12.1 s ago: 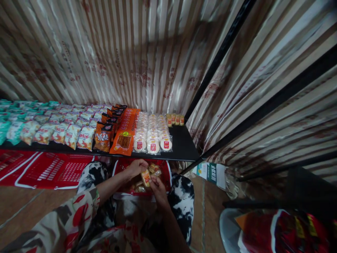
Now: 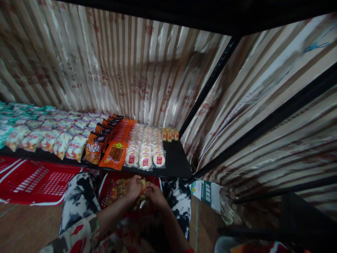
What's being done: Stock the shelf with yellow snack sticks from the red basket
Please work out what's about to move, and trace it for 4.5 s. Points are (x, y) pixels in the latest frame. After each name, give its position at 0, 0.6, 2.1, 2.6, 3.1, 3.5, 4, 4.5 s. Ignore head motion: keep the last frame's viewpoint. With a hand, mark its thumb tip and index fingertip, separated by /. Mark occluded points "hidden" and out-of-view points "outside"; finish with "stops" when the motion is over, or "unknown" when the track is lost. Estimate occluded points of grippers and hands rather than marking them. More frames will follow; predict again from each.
yellow snack stick packet: (143, 186) (163, 172) (177, 144) (179, 137) (177, 136) stops
left hand: (139, 183)/(142, 179) (158, 170)/(160, 165) unknown
right hand: (143, 193)/(144, 190) (164, 175)/(165, 175) (179, 148)/(179, 148) (180, 142)/(180, 141) (178, 140)/(179, 138) (177, 141)/(176, 138) stops

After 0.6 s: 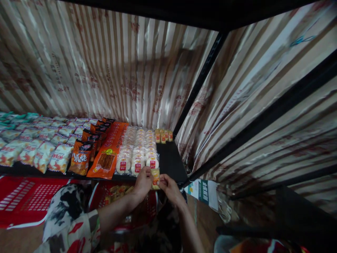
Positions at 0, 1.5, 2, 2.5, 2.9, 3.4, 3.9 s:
yellow snack stick packet: (155, 179) (171, 146) (173, 138) (170, 137) stops
right hand: (156, 182)/(158, 181) (173, 150)/(173, 149) (174, 143)/(174, 142) (172, 141)/(173, 139) (171, 142)/(170, 139) stops

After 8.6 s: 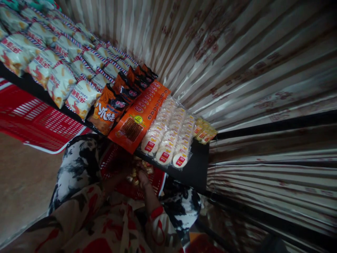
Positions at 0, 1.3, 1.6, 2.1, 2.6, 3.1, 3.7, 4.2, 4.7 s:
yellow snack stick packet: hidden (144, 179) (147, 185) (153, 186) (166, 191) (186, 194) (190, 188) (199, 193) (202, 187)

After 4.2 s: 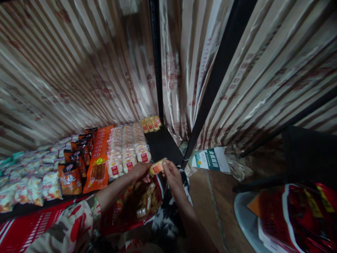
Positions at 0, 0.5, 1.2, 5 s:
yellow snack stick packet: (157, 167) (159, 161) (163, 147) (160, 123)
left hand: (152, 163)/(153, 171) (155, 163)/(157, 165) (162, 153)/(164, 152) unknown
right hand: (163, 162)/(161, 162) (160, 154)/(162, 152) (164, 152)/(165, 149) (160, 133)/(160, 128)

